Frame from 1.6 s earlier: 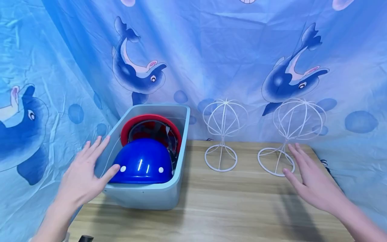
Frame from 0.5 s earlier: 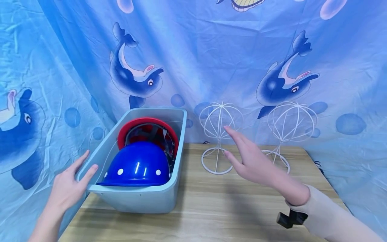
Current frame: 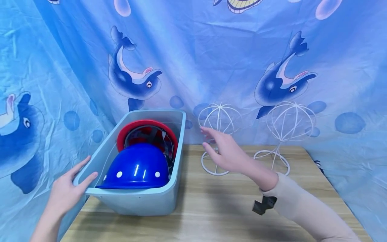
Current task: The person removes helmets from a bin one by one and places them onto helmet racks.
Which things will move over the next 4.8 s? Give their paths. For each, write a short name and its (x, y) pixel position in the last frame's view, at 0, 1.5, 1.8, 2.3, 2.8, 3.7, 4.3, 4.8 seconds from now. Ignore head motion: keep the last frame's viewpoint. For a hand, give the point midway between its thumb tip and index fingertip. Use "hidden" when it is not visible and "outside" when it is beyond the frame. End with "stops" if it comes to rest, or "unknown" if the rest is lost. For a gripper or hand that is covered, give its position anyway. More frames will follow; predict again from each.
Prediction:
red hard hat: (147, 136) (147, 136) (147, 136) (146, 134) (143, 135) (145, 124) (151, 107) (160, 93)
right hand: (197, 136) (152, 121) (151, 121) (150, 124) (147, 128) (145, 123) (161, 121) (179, 112)

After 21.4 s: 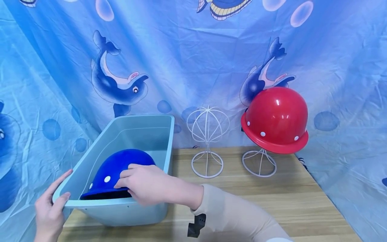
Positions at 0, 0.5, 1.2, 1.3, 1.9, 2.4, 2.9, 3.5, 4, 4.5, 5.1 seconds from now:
blue hard hat: (121, 174) (125, 172) (130, 170) (129, 169) (124, 170) (125, 172) (127, 157) (122, 142) (135, 117) (144, 112) (152, 97)
right hand: (118, 191) (134, 163) (149, 144) (150, 146) (143, 156) (144, 157) (149, 146) (151, 144) (156, 142) (154, 138) (160, 125)

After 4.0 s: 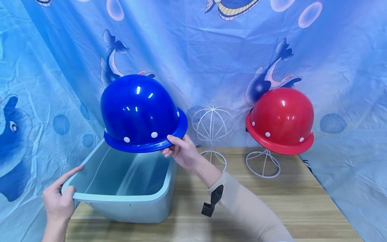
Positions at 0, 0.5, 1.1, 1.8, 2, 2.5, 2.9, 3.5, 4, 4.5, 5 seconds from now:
blue hard hat: (143, 114) (151, 110) (159, 95) (189, 80) (199, 78) (218, 79) (219, 82) (218, 92) (217, 98) (216, 102) (217, 108)
right hand: (162, 139) (161, 136) (167, 123) (189, 108) (197, 105) (212, 102) (215, 104) (214, 113) (213, 119) (213, 122) (212, 129)

